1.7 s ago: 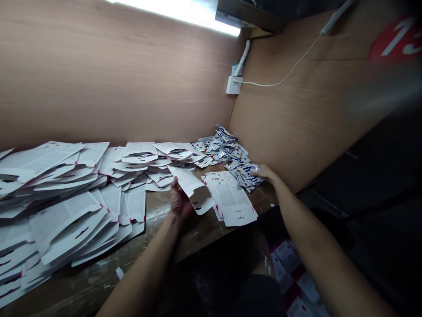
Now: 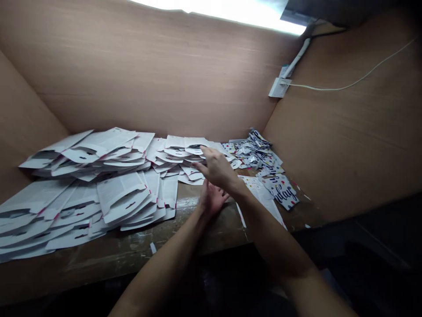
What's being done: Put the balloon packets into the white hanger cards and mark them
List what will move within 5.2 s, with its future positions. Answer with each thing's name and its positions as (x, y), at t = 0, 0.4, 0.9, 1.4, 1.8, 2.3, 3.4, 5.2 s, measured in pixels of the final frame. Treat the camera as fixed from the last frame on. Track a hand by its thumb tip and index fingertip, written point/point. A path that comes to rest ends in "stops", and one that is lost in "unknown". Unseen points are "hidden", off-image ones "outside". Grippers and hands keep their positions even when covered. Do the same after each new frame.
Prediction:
white hanger card: (265, 198) (261, 207) (263, 213) (258, 195) (231, 192) (228, 194) (234, 193) (227, 189)
left hand: (208, 173)/(222, 173) (225, 176)/(233, 179) (248, 204)/(244, 199) unknown
right hand: (195, 163)/(199, 153) (278, 220)/(293, 222) (281, 225)/(282, 227) (277, 210)/(283, 211) (247, 211)/(252, 209) (240, 216)/(246, 206) (243, 208)/(248, 197) (287, 194)/(293, 193)

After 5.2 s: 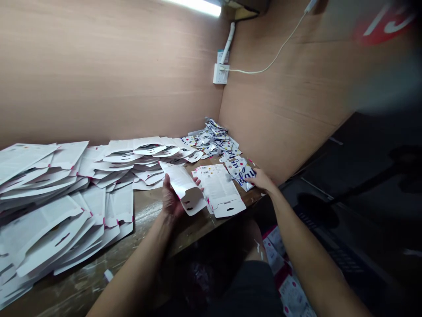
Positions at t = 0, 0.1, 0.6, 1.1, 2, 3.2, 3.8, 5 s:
white hanger card: (183, 188) (182, 188) (180, 183) (151, 136) (129, 146) (129, 146) (129, 146) hidden
white hanger card: (224, 192) (224, 192) (224, 192) (224, 192) (196, 189) (186, 187) (181, 182) (127, 146)
folded birthday foil balloon: (243, 173) (249, 173) (185, 209) hidden hidden hidden hidden hidden
folded birthday foil balloon: hidden hidden (237, 169) (237, 169) (237, 169) hidden (198, 203) hidden
left hand: (168, 174)/(190, 173) (164, 175)/(187, 174) (166, 179)/(189, 176) (172, 176)/(189, 173) (184, 182)/(203, 182) (168, 174)/(190, 172) (167, 175)/(188, 175) (170, 175)/(185, 175)
right hand: (243, 175)/(249, 172) (250, 173)/(252, 172) (192, 209)/(184, 208) (157, 157)/(158, 158) (210, 217)/(199, 214) unknown

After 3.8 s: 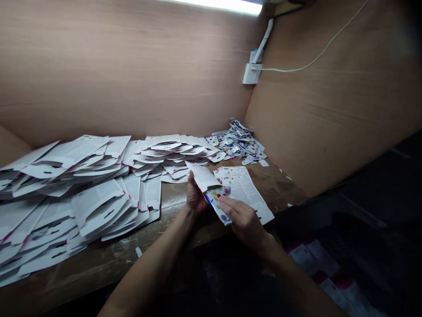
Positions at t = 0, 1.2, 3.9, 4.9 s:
white hanger card: (203, 178) (158, 140) stops
white hanger card: (251, 195) (251, 195) (206, 176) (207, 181)
folded polka-dot foil balloon: hidden hidden (223, 202) (204, 202)
left hand: (192, 170)/(212, 172) (194, 170)/(208, 171) (192, 169)/(218, 172) (201, 177)/(215, 177)
right hand: (228, 214)/(213, 205) (227, 176)/(235, 165) (233, 218)/(236, 210) (210, 210)/(199, 196)

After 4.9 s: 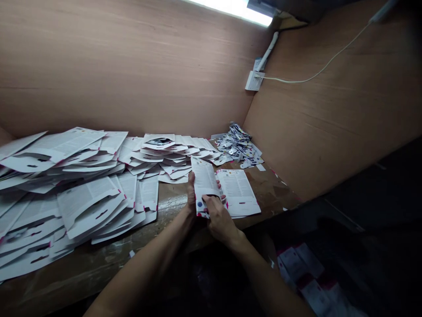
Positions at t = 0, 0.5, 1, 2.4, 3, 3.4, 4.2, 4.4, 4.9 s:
white hanger card: (205, 183) (220, 173) (159, 137) (159, 137) (159, 137) (159, 137) (159, 137) (159, 137) hidden
white hanger card: (238, 192) (238, 192) (238, 192) (207, 185) (210, 182) (210, 181) (211, 183) (221, 165) (125, 141)
folded birthday foil balloon: hidden hidden hidden hidden hidden (264, 172) (220, 200) hidden hidden
left hand: (202, 179)/(215, 180) (203, 177)/(224, 180) unknown
right hand: (211, 214)/(200, 198) (212, 195)/(213, 197) (205, 183)/(215, 174) (230, 183)/(225, 191) unknown

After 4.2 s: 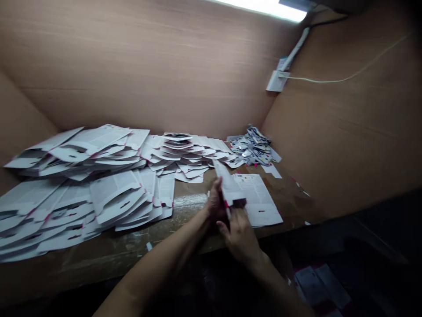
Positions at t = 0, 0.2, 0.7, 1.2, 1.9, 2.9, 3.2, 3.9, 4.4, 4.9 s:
white hanger card: (229, 185) (242, 167) (150, 139) stops
white hanger card: (258, 199) (258, 199) (258, 199) (258, 199) (258, 199) (237, 191) (227, 188) (223, 183) (221, 183) (217, 179)
folded birthday foil balloon: hidden hidden hidden hidden hidden hidden hidden (284, 163) (293, 166) (226, 216)
pile of folded foil balloons: (253, 147) (253, 147) (253, 147) (255, 143) (279, 172) (280, 176) stops
left hand: (224, 177)/(240, 184) (223, 174)/(239, 176) (213, 170)/(224, 173) (218, 170)/(229, 174) (230, 175)/(235, 177) (222, 175)/(241, 184) (209, 170)/(235, 175) (205, 167)/(226, 168) (203, 167)/(223, 168) (203, 169)/(227, 172)
right hand: (226, 221)/(229, 210) (234, 185)/(230, 184) (213, 145)/(215, 135) (246, 154)/(241, 139) (270, 177)/(261, 169) (239, 217)/(232, 204) (237, 206)/(235, 197) (283, 162)/(290, 154) (296, 172)/(293, 170) (241, 209)/(228, 205)

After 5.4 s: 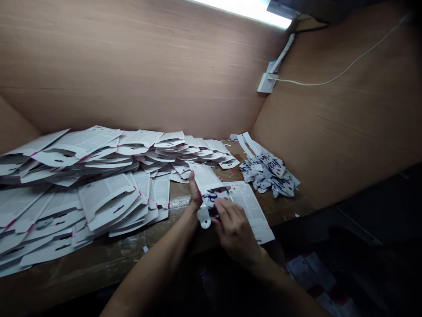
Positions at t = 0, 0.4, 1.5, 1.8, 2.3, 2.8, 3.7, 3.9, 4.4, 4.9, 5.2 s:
white hanger card: (208, 180) (213, 180) (218, 144) stops
white hanger card: (253, 211) (253, 211) (253, 211) (250, 214) (235, 193) (220, 192) (219, 186) (217, 186) (214, 186) (217, 186) (212, 187)
folded birthday foil balloon: (212, 203) (226, 201) hidden hidden hidden hidden hidden hidden hidden hidden hidden
folded birthday foil balloon: hidden hidden hidden hidden hidden hidden (277, 175) (248, 190) (255, 191) (250, 187) (257, 184)
right hand: (215, 217)/(211, 196) (230, 204)/(219, 195) (209, 186)/(217, 178) (259, 221)/(269, 220) (248, 197)/(247, 201) (233, 204)/(229, 200) (273, 185)/(271, 178) (241, 199)/(247, 188) (230, 192)/(229, 190) (256, 196)/(252, 190) (260, 195)/(256, 187)

